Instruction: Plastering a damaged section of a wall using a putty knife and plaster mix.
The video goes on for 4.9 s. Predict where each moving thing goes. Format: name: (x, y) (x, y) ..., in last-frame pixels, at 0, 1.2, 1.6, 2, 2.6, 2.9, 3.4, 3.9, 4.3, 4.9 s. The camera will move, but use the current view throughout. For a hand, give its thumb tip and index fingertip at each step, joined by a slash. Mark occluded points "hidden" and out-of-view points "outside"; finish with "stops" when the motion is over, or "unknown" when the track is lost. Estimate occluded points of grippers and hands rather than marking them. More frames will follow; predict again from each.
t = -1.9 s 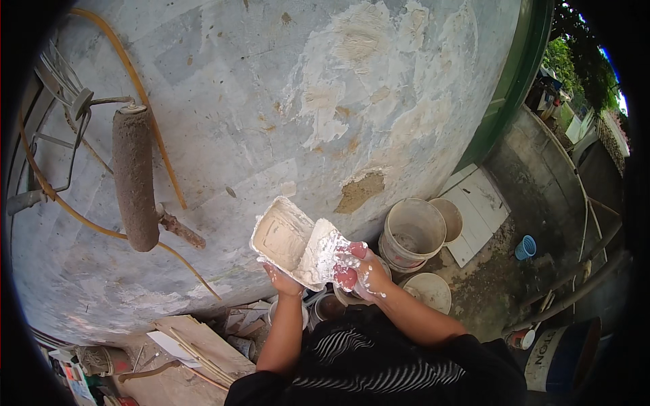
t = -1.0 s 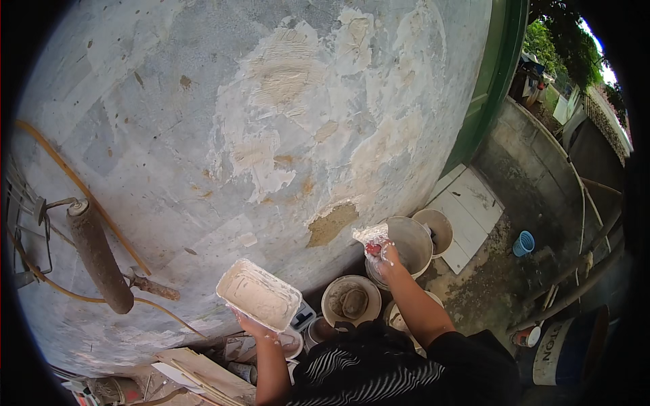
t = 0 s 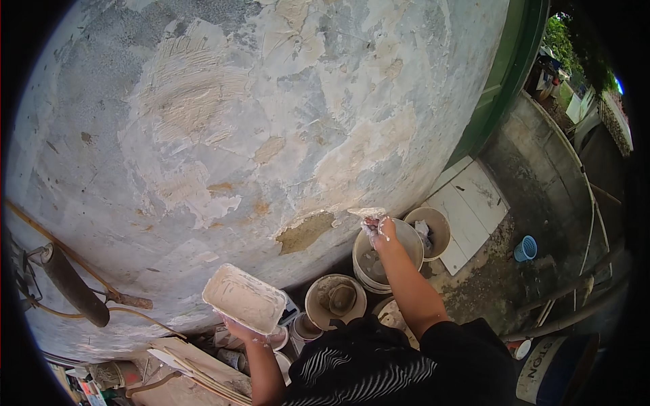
white rectangular plaster tub: (245, 298) hidden (251, 300) (257, 296) (253, 301) (260, 299) (271, 297) (257, 294) (263, 294) (264, 291)
red-handled putty knife: (369, 217) (349, 232) (356, 209) (343, 237) (278, 286) (274, 274) (269, 280) (267, 274) (267, 269) (269, 269)
right hand: (374, 215)/(370, 214) (353, 231)/(351, 228) (365, 208)/(360, 205) (352, 245)/(348, 231) (286, 290)/(293, 259) (282, 275)/(283, 244) (277, 278)/(272, 260) (272, 274)/(278, 250) (270, 267)/(276, 237) (272, 266)/(276, 233)

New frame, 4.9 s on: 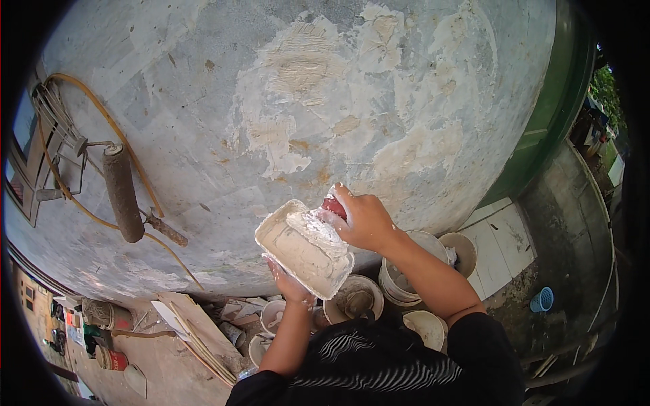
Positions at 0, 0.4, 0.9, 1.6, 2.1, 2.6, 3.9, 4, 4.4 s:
white rectangular plaster tub: (304, 250) (301, 248) (303, 247) (314, 258) (318, 263) (315, 265) stops
red-handled putty knife: (321, 221) (327, 224) (315, 223) (316, 227) (312, 247) (317, 250) (302, 239) (302, 243) (305, 237)
left hand: (263, 259)/(281, 232) (262, 262)/(274, 233) (264, 254)/(282, 228) (275, 245)/(296, 230) (281, 244)/(302, 233) (278, 245)/(300, 232) (281, 251)/(302, 239) (280, 251)/(300, 238) (284, 249)/(306, 237)
right hand: (324, 219)/(334, 193) (325, 218)/(336, 198) (321, 223)/(326, 197) (313, 216)/(304, 203) (300, 242)/(297, 233) (293, 240)/(292, 233) (276, 224)/(274, 217) stops

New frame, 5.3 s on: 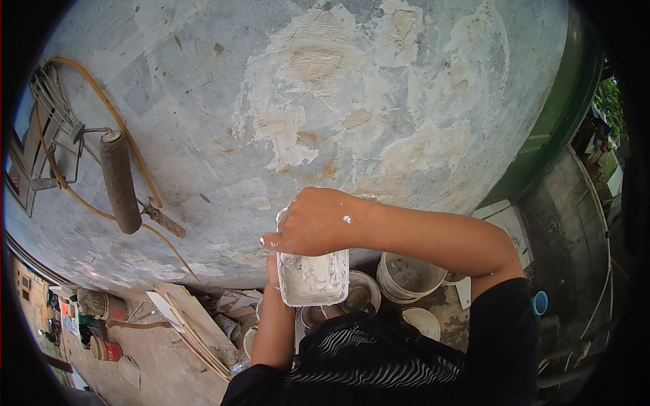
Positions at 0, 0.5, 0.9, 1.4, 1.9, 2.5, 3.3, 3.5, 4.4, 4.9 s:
white rectangular plaster tub: (313, 258) (307, 254) (309, 255) (306, 253) (305, 254) (309, 251) (300, 251) (285, 260) (253, 272) (240, 273)
red-handled putty knife: (299, 230) (292, 228) (292, 223) hidden hidden hidden (309, 217) (343, 215) (335, 225) (326, 223)
left hand: (278, 238)/(304, 225) (274, 235)/(291, 218) (276, 235)/(296, 219) (272, 232)/(295, 219) (275, 230)/(299, 220) (279, 227)/(305, 218) (264, 235)/(290, 223) (253, 249)/(273, 235) (229, 261)/(245, 252) (218, 261)/(234, 253)
right hand: (290, 242)/(287, 236) (302, 212)/(291, 204) (300, 210)/(280, 207) (288, 240)/(285, 240) (294, 280)/(298, 275) (298, 232)/(288, 233) (316, 210)/(303, 195) (353, 204)/(348, 190) (333, 232)/(334, 223) (314, 235)/(319, 225)

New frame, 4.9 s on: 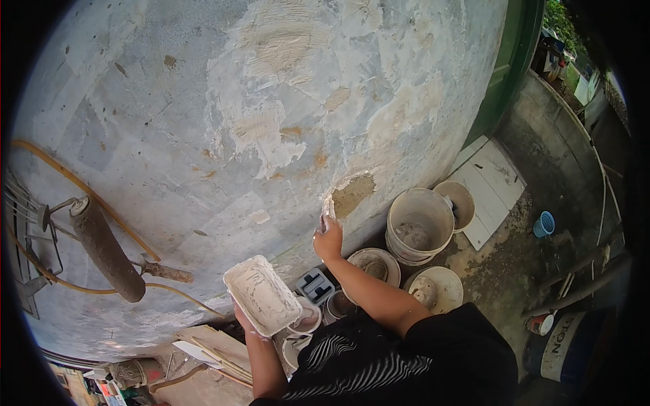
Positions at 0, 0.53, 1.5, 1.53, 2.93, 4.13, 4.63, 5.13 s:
white rectangular plaster tub: (262, 295) (264, 283) (255, 294) (255, 293) (255, 294) (306, 257) (321, 250) (320, 246)
red-handled putty knife: (327, 213) (329, 219) (299, 229) (301, 231) (304, 216) (374, 205) (337, 218) (326, 218)
left hand: (236, 291)/(248, 277) (238, 275)/(254, 262) (231, 291)/(245, 277) (231, 291)/(245, 277) (231, 292)/(243, 275) (266, 264)/(280, 235) (281, 264)/(292, 234) (282, 257)/(293, 230)
right hand: (319, 230)/(321, 218) (327, 237)/(328, 226) (300, 235)/(302, 223) (304, 237)/(305, 226) (309, 218)/(303, 211) (388, 197)/(383, 187) (346, 221)/(346, 193) (334, 221)/(324, 202)

